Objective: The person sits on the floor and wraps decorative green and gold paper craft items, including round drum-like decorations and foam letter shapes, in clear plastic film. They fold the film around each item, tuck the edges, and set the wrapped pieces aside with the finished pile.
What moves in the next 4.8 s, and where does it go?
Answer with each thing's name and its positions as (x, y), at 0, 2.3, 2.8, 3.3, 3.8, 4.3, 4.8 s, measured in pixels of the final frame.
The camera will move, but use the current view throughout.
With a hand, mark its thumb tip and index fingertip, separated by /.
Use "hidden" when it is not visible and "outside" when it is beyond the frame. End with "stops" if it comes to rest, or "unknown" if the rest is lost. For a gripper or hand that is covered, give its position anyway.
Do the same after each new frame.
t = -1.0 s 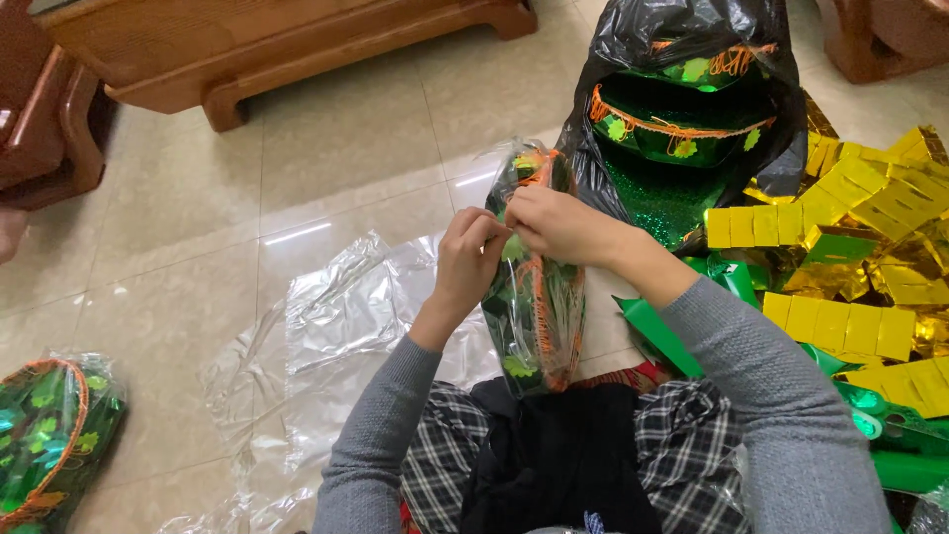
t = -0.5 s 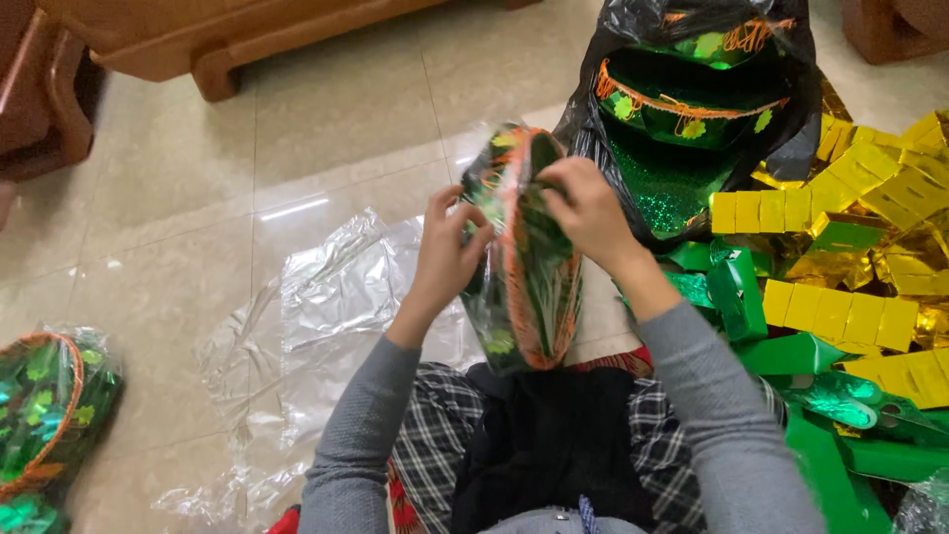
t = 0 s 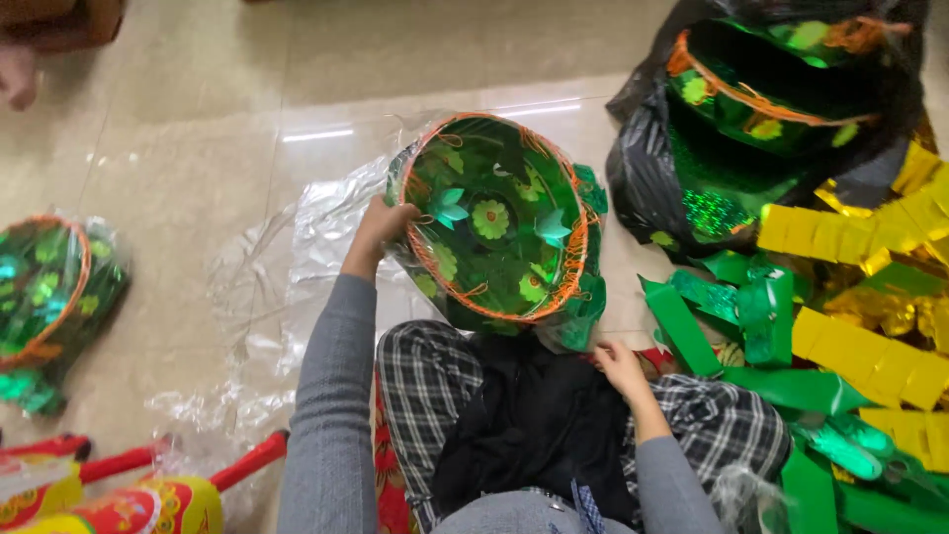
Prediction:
round green drum decoration with orange trim in clear wrap: (497, 223) (92, 302) stops
clear plastic bag: (356, 260) (356, 260) (356, 260) (356, 260) (356, 260) (356, 260) (430, 250)
right hand: (593, 346)/(596, 341) (615, 344)/(620, 342) (601, 342)/(602, 339) (553, 309)/(563, 301) (554, 307)/(563, 301) (549, 296)/(546, 297) (545, 298)/(543, 295)

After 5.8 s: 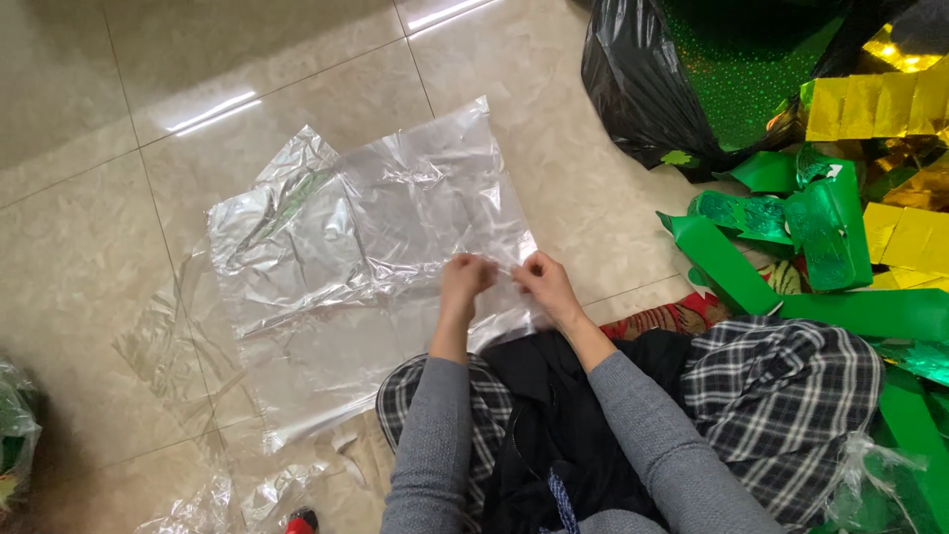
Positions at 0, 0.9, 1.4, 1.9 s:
clear plastic bag: (378, 270) (381, 283) (428, 270) (328, 4)
left hand: (485, 261)/(487, 262) (372, 330)/(357, 309) (370, 397)/(374, 385) (281, 341)/(200, 327)
right hand: (512, 271)/(522, 275) (490, 241)/(473, 213) (652, 261)/(631, 220) (670, 203)/(666, 163)

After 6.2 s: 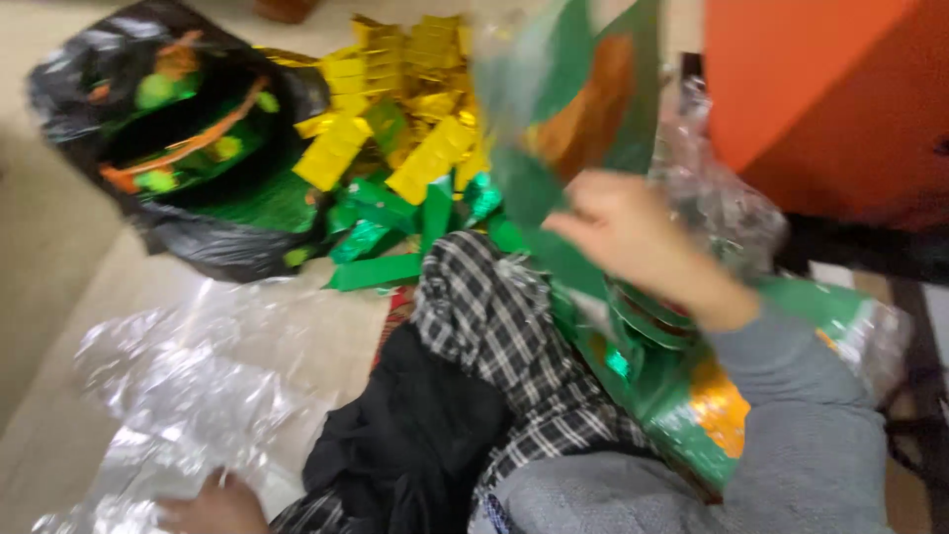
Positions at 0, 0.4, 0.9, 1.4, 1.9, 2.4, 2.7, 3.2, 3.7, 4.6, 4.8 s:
clear plastic bag: (200, 378) (177, 379) (177, 379) (177, 379) (177, 379) (177, 379) (177, 379) (177, 379) (210, 359) (217, 434) (238, 417)
flat green paper garment with white panel and orange motif: (571, 119) (473, 286) (511, 104) (299, 213) (382, 362) (330, 245) (470, 328) (472, 335) (454, 396) (402, 426) (396, 416)
plastic pack of green and orange paper garments: (578, 148) (471, 309) (471, 295) (546, 391) stops
left hand: (226, 476)/(215, 467) (415, 347)/(377, 320) (519, 372)/(515, 302) (316, 379)/(319, 347) (332, 358)/(312, 356) (313, 391)/(379, 336) (393, 349)/(382, 328) (403, 411)/(398, 388) (257, 454)/(223, 473) (207, 515)/(207, 473) (234, 517)/(236, 481)
right hand: (547, 224)/(589, 225) (417, 303)/(453, 317) (497, 170)/(512, 166) (414, 292)/(422, 293) (387, 408)/(382, 402) (399, 380)/(384, 365) (479, 407)/(468, 411) (400, 206)/(405, 212) (376, 371)/(353, 377) (273, 376)/(248, 341) (283, 339)/(280, 306)

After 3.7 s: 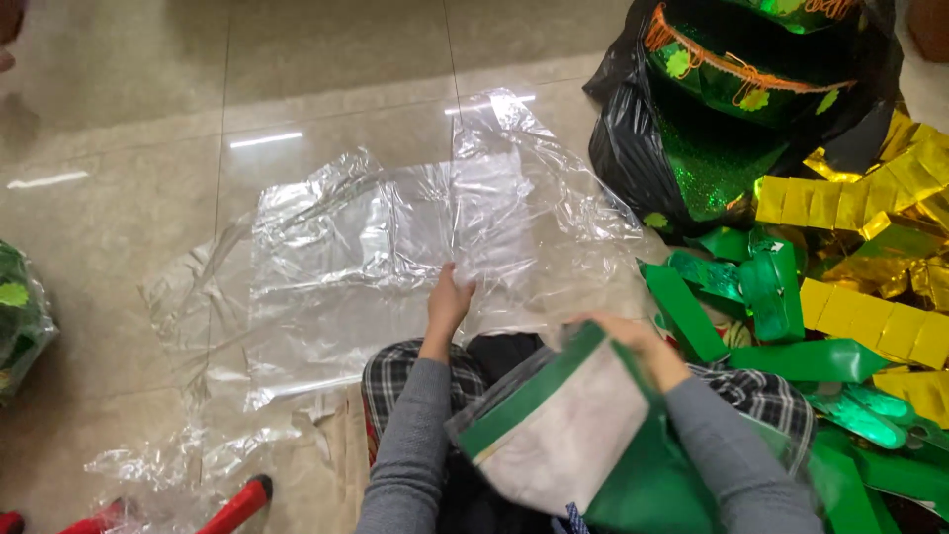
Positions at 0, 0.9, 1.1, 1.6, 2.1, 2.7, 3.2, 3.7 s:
clear plastic bag: (541, 208) (500, 260) (513, 263) (597, 295) (651, 316) (565, 136) (573, 160) (565, 228)
flat green paper garment with white panel and orange motif: (601, 445) (546, 397) (544, 379) (613, 393) (697, 390) (599, 169) (598, 102) (554, 214)
left hand: (478, 283)/(453, 262) (465, 311)/(488, 287) (469, 333)/(481, 305) (478, 341)/(483, 314) (477, 293)/(484, 271) (361, 143)/(383, 119) (392, 266)/(392, 240) (526, 305)/(524, 288)
right hand: (590, 355)/(567, 328) (539, 258)/(559, 220) (570, 245)/(595, 224) (675, 326)/(698, 287) (807, 274)/(771, 254) (799, 52)/(803, 56) (713, 142)/(748, 74) (611, 285)/(617, 258)

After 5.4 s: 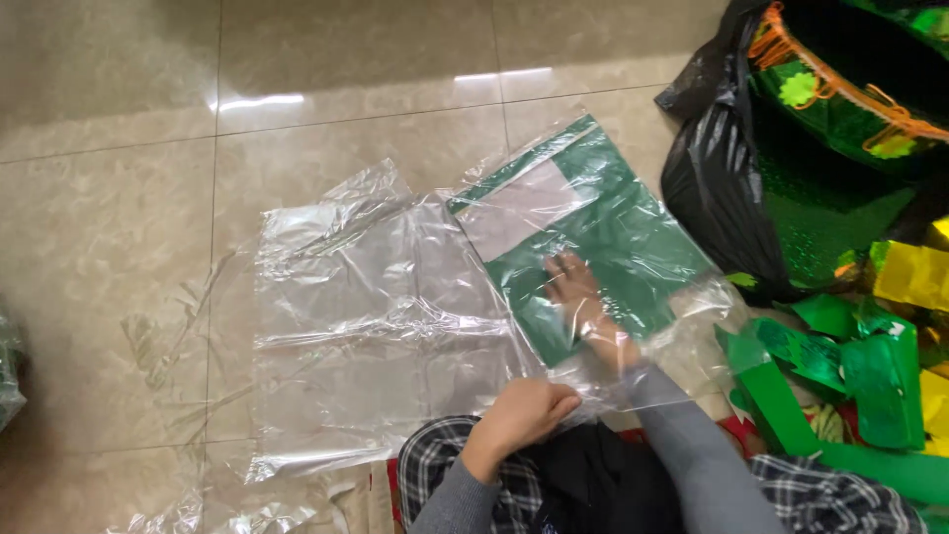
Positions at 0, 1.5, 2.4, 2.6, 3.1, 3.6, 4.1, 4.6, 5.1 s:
clear plastic bag: (593, 267) (610, 231) (560, 259) (544, 260) (562, 245) (554, 268) (577, 285) (563, 269) (567, 276)
flat green paper garment with white panel and orange motif: (581, 237) (596, 201) (553, 239) (544, 245) (540, 230) (535, 246) (552, 273) stops
shiny green paper shoe: (768, 393) (768, 393) (768, 393) (768, 393) (768, 393) (768, 393) (755, 386) (829, 416) (667, 427)
left hand: (577, 401)/(559, 412) (552, 400)/(553, 394) (549, 404)/(548, 397) (548, 404)/(546, 397) (551, 397)/(547, 391) (555, 404)/(545, 393) (583, 391)/(585, 378) (568, 373)/(571, 353) (603, 329)/(596, 326)
right hand: (548, 287)/(543, 258) (664, 105)/(666, 112) (630, 199)/(638, 211) (613, 206)/(616, 209) (648, 153)/(652, 153) (573, 355)/(568, 333) (740, 425)/(777, 375) (857, 445)/(850, 402) (687, 423)/(672, 408)

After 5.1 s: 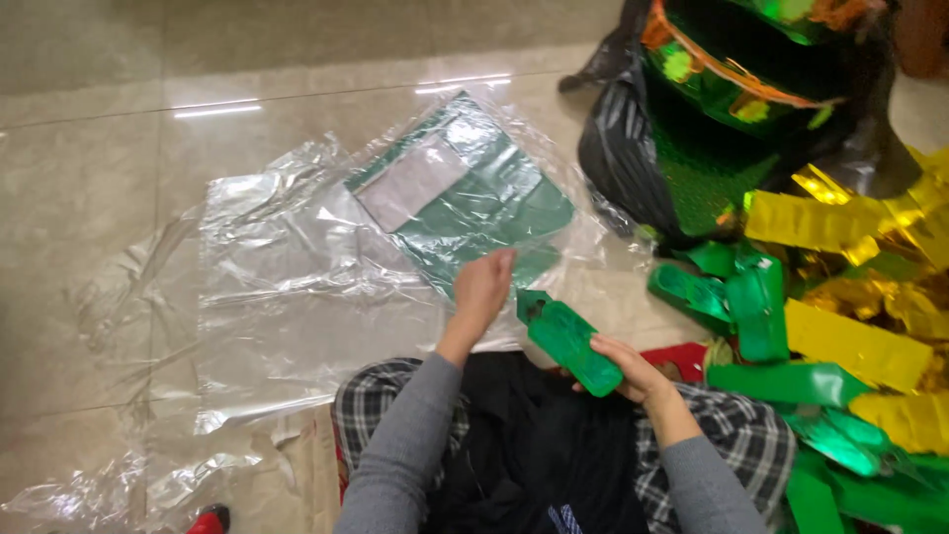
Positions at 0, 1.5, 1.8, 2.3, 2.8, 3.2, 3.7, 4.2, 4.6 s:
clear plastic bag: (482, 215) (459, 204) (467, 204) (484, 206) (509, 224) (520, 255) (473, 250) (425, 243) (422, 227)
shiny green paper shoe: (571, 344) (481, 169) (460, 140) (462, 127) (454, 131) stops
shiny green paper shoe: (758, 309) (758, 309) (758, 309) (758, 309) (758, 309) (760, 305) (590, 348) (545, 312) (606, 340)
left hand: (512, 258)/(510, 262) (524, 325)/(549, 321) (523, 323)/(553, 320) (528, 321)/(560, 314) (532, 315)/(552, 313) (533, 311)/(546, 312) (542, 321)/(556, 312) (493, 287)/(514, 259) (476, 278)/(497, 254)
right hand: (587, 338)/(579, 332) (474, 188)/(478, 166) (476, 164)/(468, 152) (460, 158)/(472, 132) (609, 308)/(609, 310) (737, 336)/(793, 323) (618, 358)/(617, 344) (535, 318)/(537, 302) (625, 369)/(615, 341)

